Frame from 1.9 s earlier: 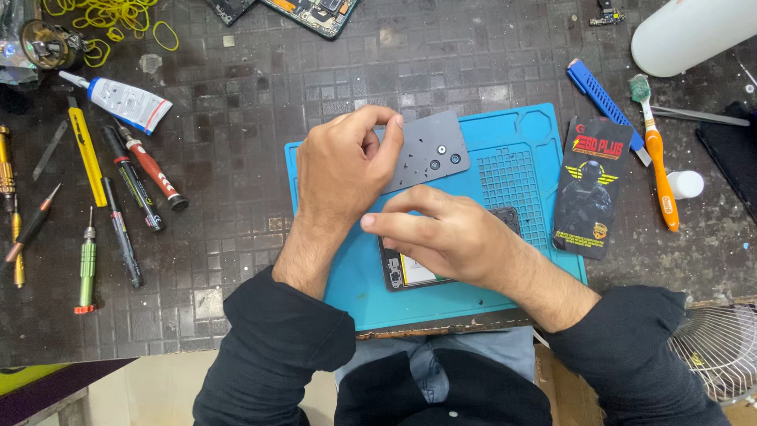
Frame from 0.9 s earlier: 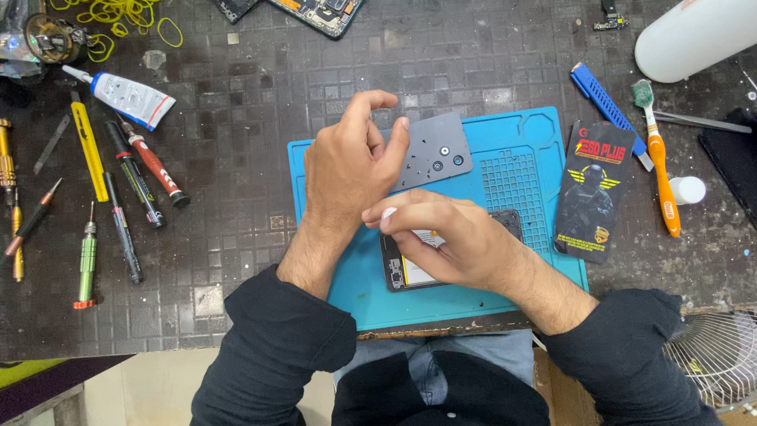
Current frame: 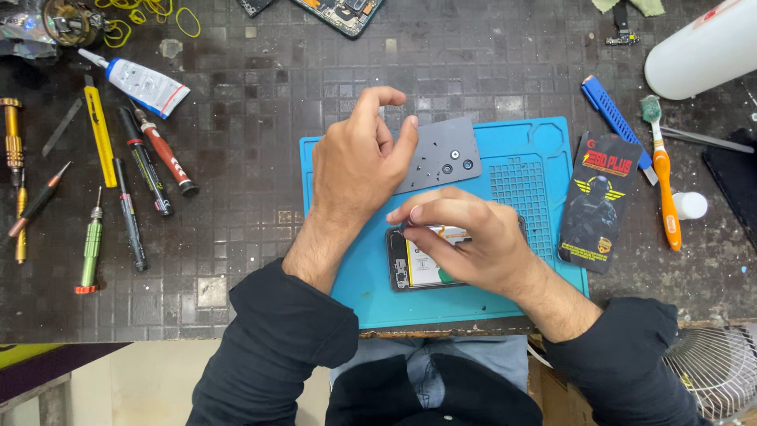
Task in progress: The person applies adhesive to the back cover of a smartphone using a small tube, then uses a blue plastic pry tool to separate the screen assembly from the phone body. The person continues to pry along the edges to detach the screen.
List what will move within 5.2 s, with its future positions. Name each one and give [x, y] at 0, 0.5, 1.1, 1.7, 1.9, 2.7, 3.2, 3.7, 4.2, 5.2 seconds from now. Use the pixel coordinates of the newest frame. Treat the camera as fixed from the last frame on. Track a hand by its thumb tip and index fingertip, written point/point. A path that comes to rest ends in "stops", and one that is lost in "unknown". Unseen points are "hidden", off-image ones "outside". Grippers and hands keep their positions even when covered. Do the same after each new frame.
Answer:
red precision screwdriver with white cap: [409, 220] [406, 212] [407, 209] [405, 211] [416, 207] [410, 210] [416, 204] [418, 200] [470, 168] [409, 206]
left hand: [412, 122]/[398, 103] [406, 124]/[392, 105] [408, 124]/[393, 102] [410, 123]/[396, 104] [410, 123]/[394, 102] [401, 113]/[390, 101] [401, 113]/[391, 103] [386, 141]/[393, 131] [417, 210]/[419, 207] [399, 159]/[408, 145]
right hand: [406, 233]/[419, 208] [409, 230]/[414, 206] [403, 226]/[411, 203] [398, 241]/[410, 210] [412, 231]/[427, 199] [407, 235]/[422, 208] [410, 225]/[426, 193] [419, 222]/[427, 189] [462, 178]/[514, 141] [399, 227]/[419, 197]

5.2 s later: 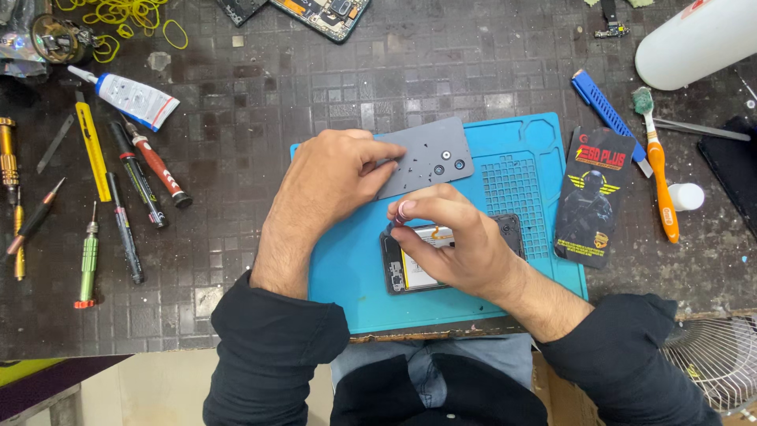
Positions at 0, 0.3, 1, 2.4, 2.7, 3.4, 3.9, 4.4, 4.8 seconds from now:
red precision screwdriver with white cap: [402, 213] [400, 220] [378, 239] [364, 227] [375, 224] [382, 218] [382, 223] [390, 212] [382, 216]
right hand: [393, 234]/[411, 205] [389, 237]/[406, 212] [385, 249]/[387, 228] [379, 246]/[374, 219] [380, 247]/[380, 223] [389, 237]/[389, 216] [390, 242]/[392, 220] [388, 236]/[393, 208] [389, 239]/[390, 215]

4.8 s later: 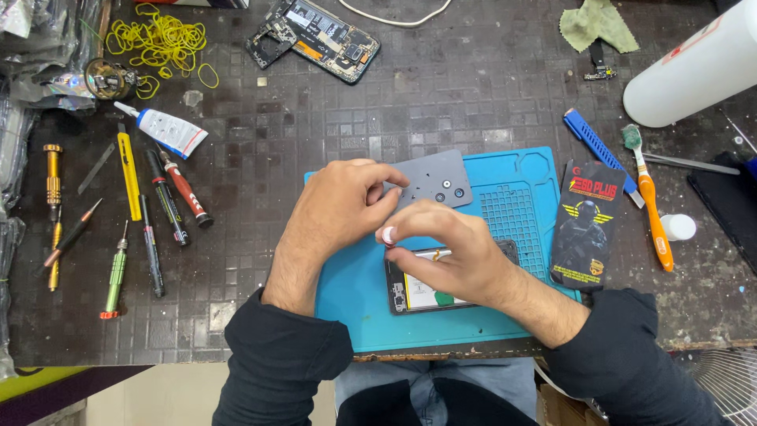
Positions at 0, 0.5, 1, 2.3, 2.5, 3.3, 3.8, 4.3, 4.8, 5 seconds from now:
red precision screwdriver with white cap: [388, 237] [393, 237] [410, 222] [387, 244] [388, 247] [387, 273] [386, 260] [387, 264] stops
left hand: [396, 196]/[402, 183] [388, 229]/[395, 212] [393, 265]/[386, 255] [394, 200]/[404, 183] [395, 195]/[403, 178] stops
right hand: [394, 259]/[395, 235] [395, 260]/[401, 235] [412, 237]/[427, 205] [387, 269]/[396, 236] [387, 271]/[396, 238] [396, 291]/[397, 272] [399, 273]/[396, 257] [400, 283]/[396, 267] [395, 277]/[393, 264] [396, 289]/[394, 269]

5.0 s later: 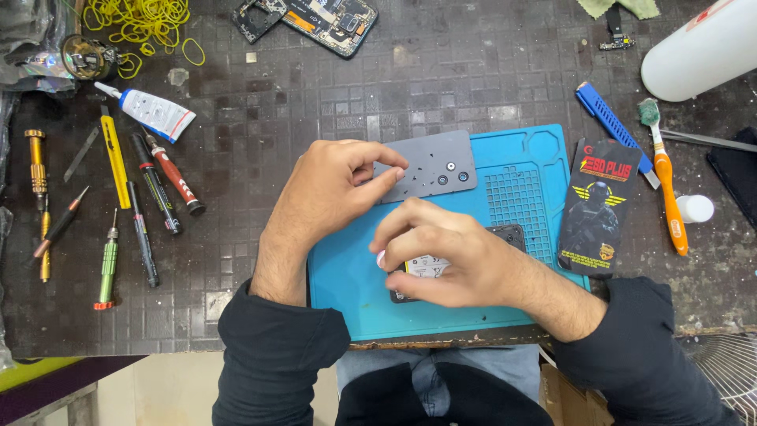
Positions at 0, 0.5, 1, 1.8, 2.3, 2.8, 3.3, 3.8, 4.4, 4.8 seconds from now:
red precision screwdriver with white cap: [383, 259] [379, 251] [385, 256] [384, 255] [412, 219] [482, 139] [486, 143] [388, 253] [389, 254] [385, 286]
left hand: [397, 175]/[401, 162] [396, 176]/[402, 161] [396, 178]/[401, 164] [400, 182]/[407, 166] [395, 177]/[407, 164] [418, 196]/[424, 174] [422, 194]/[424, 181] [407, 174]/[405, 156] stops
right hand: [395, 281]/[393, 261] [395, 268]/[390, 249] [398, 280]/[395, 259] [391, 275]/[387, 253] [421, 232]/[426, 203] [488, 139]/[536, 103] [485, 149]/[541, 110] [395, 281]/[394, 250] [393, 283]/[394, 250] [398, 295]/[392, 286]

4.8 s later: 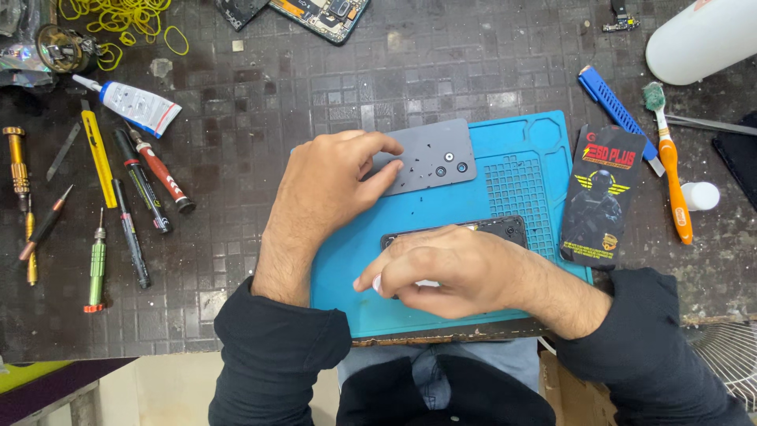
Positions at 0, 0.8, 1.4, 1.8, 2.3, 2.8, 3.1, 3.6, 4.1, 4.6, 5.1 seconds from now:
red precision screwdriver with white cap: [380, 284] [374, 287] [375, 279] [379, 285] [377, 274] [371, 284] [368, 281] [367, 274] [367, 287] [361, 281] [364, 290]
right hand: [394, 293]/[388, 285] [393, 299]/[381, 291] [392, 293]/[386, 284] [392, 296]/[385, 286] [387, 288]/[384, 277] [381, 295]/[372, 285] [383, 295]/[373, 282] [386, 290]/[376, 275] [385, 298]/[378, 289] [384, 293]/[370, 285] [387, 303]/[375, 292]

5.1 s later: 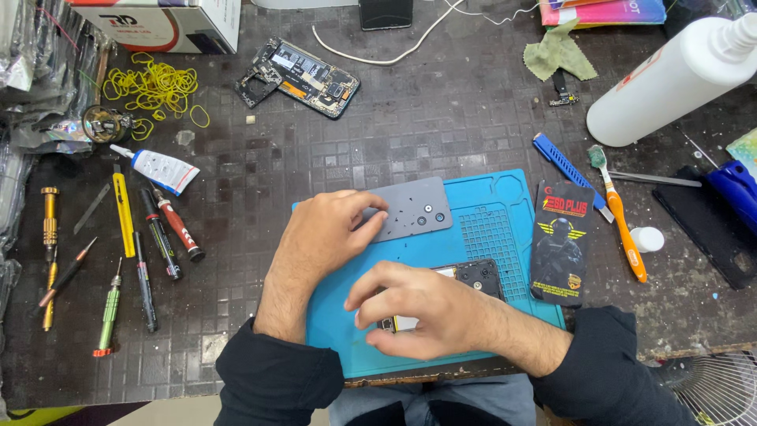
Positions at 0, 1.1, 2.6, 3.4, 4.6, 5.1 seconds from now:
red precision screwdriver with white cap: [358, 319] [359, 318] [457, 201] [682, 142] hidden [510, 181]
left hand: [384, 219]/[384, 208] [384, 219]/[383, 208] [397, 249]/[407, 222] [386, 216]/[387, 207] stops
right hand: [380, 333]/[368, 319] [375, 332]/[365, 318] [456, 209]/[497, 171] [727, 150]/[695, 154] unknown

